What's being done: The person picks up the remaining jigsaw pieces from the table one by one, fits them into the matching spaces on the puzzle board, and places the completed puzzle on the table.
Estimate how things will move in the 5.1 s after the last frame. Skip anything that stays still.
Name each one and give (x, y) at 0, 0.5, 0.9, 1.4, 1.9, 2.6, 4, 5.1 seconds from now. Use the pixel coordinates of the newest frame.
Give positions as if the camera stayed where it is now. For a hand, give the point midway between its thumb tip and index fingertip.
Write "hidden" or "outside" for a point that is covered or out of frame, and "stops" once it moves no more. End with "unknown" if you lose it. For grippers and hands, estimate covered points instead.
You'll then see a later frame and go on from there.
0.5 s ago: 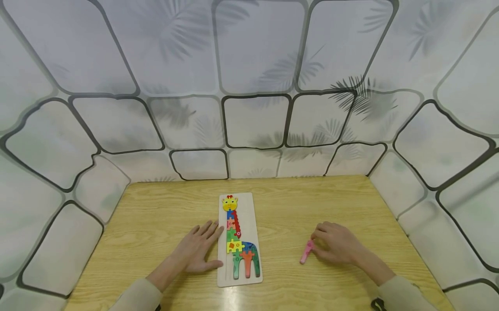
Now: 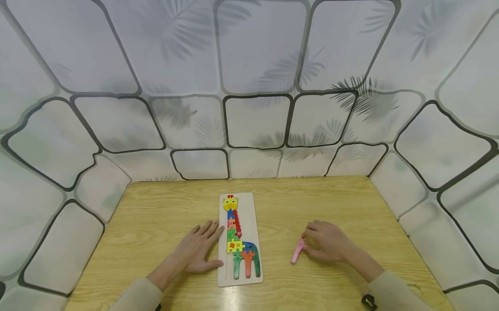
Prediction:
pink giraffe leg puzzle piece: (298, 251) (289, 252) (281, 253) (271, 253) (262, 255) (251, 256) (235, 265) (230, 265)
right hand: (302, 243) (293, 243) (286, 244) (276, 245) (266, 246) (255, 247) (239, 254) (233, 254)

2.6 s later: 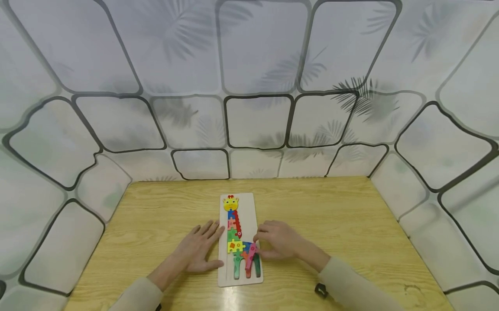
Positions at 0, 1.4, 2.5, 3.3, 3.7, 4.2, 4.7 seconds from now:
pink giraffe leg puzzle piece: (251, 256) (236, 265) (230, 265) (229, 265) (229, 266) (229, 265) hidden
right hand: (255, 247) (239, 254) (234, 255) stops

